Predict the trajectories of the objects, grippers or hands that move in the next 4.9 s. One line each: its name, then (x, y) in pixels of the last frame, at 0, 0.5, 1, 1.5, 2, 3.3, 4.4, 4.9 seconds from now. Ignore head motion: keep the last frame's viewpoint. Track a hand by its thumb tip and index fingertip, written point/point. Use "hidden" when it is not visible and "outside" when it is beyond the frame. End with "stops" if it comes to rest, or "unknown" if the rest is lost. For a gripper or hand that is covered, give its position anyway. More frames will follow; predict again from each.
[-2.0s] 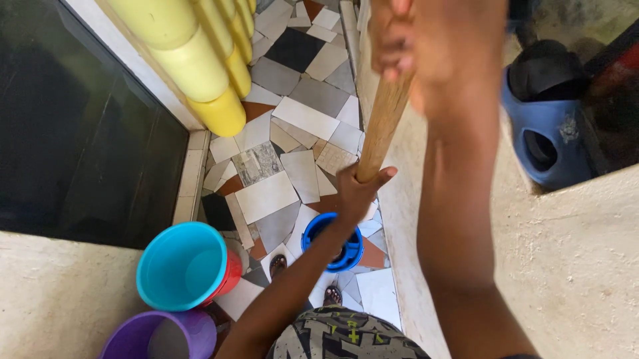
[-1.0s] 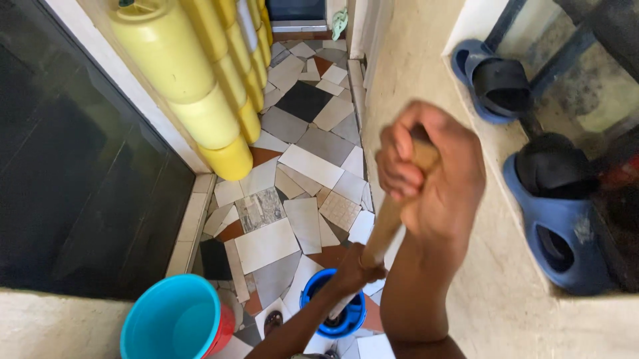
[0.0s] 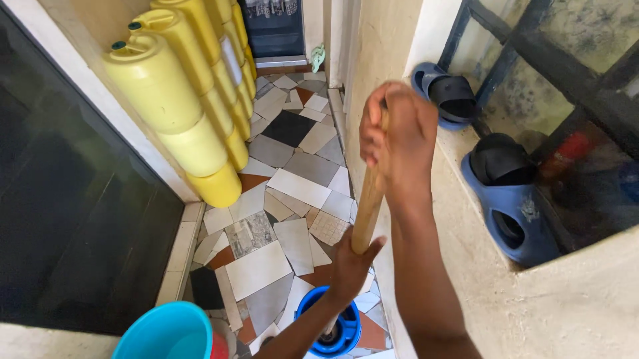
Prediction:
string mop with wooden handle: (355, 253) (344, 277) (315, 230) (314, 201) (316, 211) (320, 225) (332, 194) (231, 137)
left hand: (385, 241)/(370, 249) (377, 242)/(359, 252) (355, 205)/(345, 203) (347, 198)/(334, 204) (356, 206)/(343, 209) (360, 213)/(349, 208) (362, 148)/(349, 161) outside/(172, 7)
right hand: (393, 93)/(379, 118) (357, 99)/(342, 76) (325, 115)/(310, 128) (328, 117)/(315, 119) (340, 129)/(327, 129) (325, 123)/(332, 161) (342, 179)/(334, 162) (244, 170)/(252, 174)

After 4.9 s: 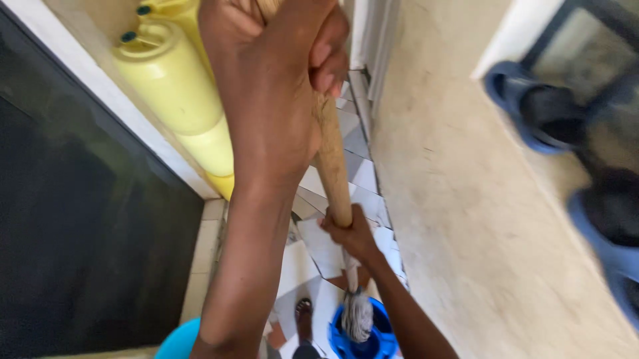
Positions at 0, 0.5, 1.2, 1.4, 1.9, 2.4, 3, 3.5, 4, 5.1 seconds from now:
string mop with wooden handle: (343, 221) (270, 117) (297, 17) (300, 10) (295, 3) outside outside outside outside outside
left hand: outside/(320, 46) outside/(221, 21) (300, 1)/(287, 1) outside/(290, 1) outside outside outside outside outside outside
right hand: (320, 223)/(332, 226) (281, 142)/(289, 148) (301, 38)/(302, 40) (302, 31)/(303, 32) (299, 32)/(298, 35) (300, 5)/(300, 8) outside outside (285, 2)/(284, 0) (272, 2)/(272, 4)

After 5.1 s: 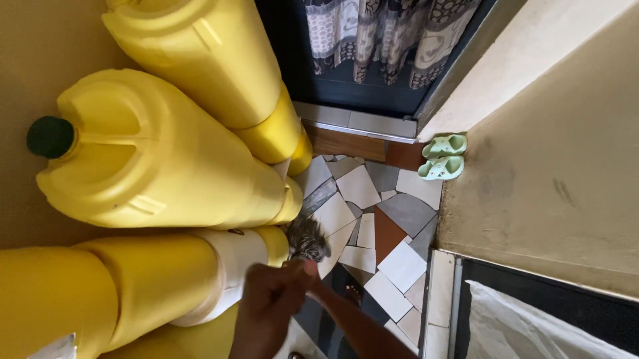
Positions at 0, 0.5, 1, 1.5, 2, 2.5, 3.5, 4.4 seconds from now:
string mop with wooden handle: (298, 269) (282, 236) (344, 269) (326, 258) (307, 274) (340, 305) (368, 318) outside
left hand: (307, 281)/(295, 300) (192, 322)/outside (243, 321)/(253, 335) outside (148, 325)/(166, 346) outside outside outside
right hand: (286, 262)/(285, 260) (282, 232)/(280, 228) (347, 260)/(347, 254) (315, 242)/(320, 239) (300, 257)/(299, 251) (329, 280)/(333, 278) (343, 290)/(350, 286) (359, 324)/(367, 322)

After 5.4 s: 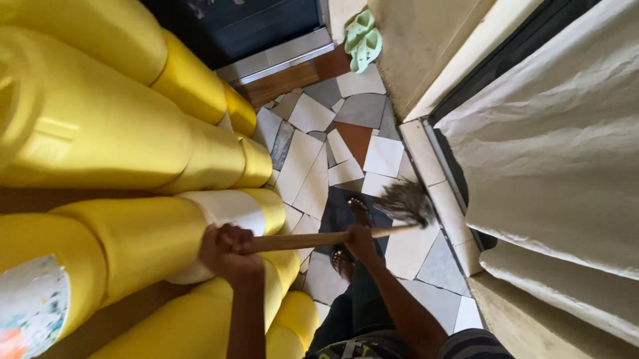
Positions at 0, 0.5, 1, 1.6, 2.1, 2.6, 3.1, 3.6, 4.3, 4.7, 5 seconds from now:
string mop with wooden handle: (349, 236) (306, 200) (291, 256) (290, 178) (297, 180) (310, 255) (329, 206) (365, 169) (332, 235) (360, 185) (371, 209)
left hand: (207, 226)/(217, 243) (232, 266)/(243, 293) (185, 307)/(206, 336) (229, 268)/(248, 274) (292, 227)/(287, 250) (316, 266)/(305, 304) (244, 284)/(240, 279) (299, 219)/(308, 228) (223, 289)/(258, 307) (297, 229)/(306, 259) (314, 250)/(323, 276)
right hand: (344, 236)/(347, 233) (308, 198)/(311, 195) (301, 275)/(301, 259) (307, 185)/(307, 184) (315, 191)/(309, 181) (330, 277)/(327, 264) (354, 226)/(350, 224) (376, 189)/(378, 179) (342, 254)/(337, 249) (361, 195)/(361, 189) (361, 213)/(368, 205)

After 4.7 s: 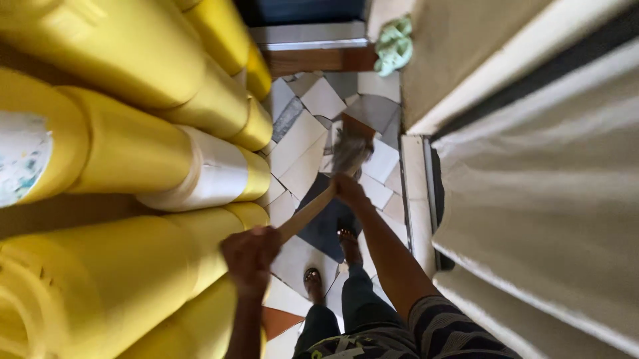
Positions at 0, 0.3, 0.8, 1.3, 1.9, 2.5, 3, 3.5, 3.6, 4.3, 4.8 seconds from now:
string mop with wooden handle: (330, 192) (332, 219) (252, 271) (318, 226) (348, 264) (322, 196) (297, 259) (338, 224) (333, 228) (312, 285) (281, 231)
left hand: (254, 238)/(254, 265) (263, 262)/(264, 286) (161, 356)/outside (252, 317)/(248, 339) (248, 230)/(277, 240) (332, 300)/(325, 304) (284, 303)/(280, 309) (307, 299)/(306, 303) (275, 274)/(275, 285) (262, 354)/(246, 350) (248, 338)/(243, 345)
right hand: (330, 193)/(332, 188) (324, 210)/(333, 206) (251, 257)/(254, 253) (310, 210)/(312, 201) (330, 251)/(339, 240) (293, 176)/(302, 175) (281, 242)/(282, 237) (322, 207)/(328, 200) (321, 213)/(326, 205) (304, 261)/(307, 258) (280, 223)/(284, 208)

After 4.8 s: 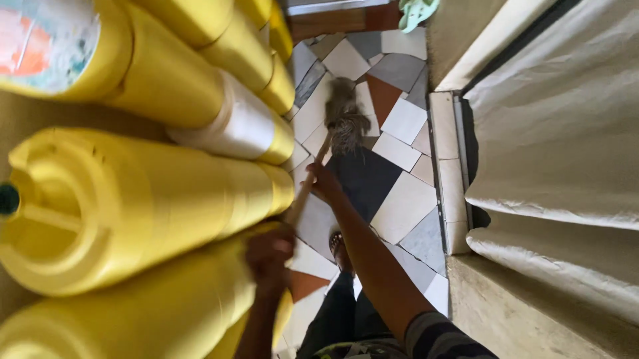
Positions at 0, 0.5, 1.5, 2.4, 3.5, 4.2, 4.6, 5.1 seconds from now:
string mop with wooden handle: (310, 178) (289, 239) (295, 236) (267, 259) (351, 224) (300, 283) (357, 210) (386, 243)
left hand: (296, 246)/(289, 257) (156, 269)/(183, 293) (209, 321)/(220, 339) (155, 352)/(176, 357) (281, 277)/(282, 310) outside (329, 291)/(334, 291) (296, 270)/(322, 273)
right hand: (304, 185)/(307, 170) (294, 238)/(298, 237) (301, 237)/(310, 233) (287, 266)/(288, 260) (354, 219)/(361, 211) (315, 277)/(312, 272) (354, 202)/(356, 199) (375, 228)/(381, 226)

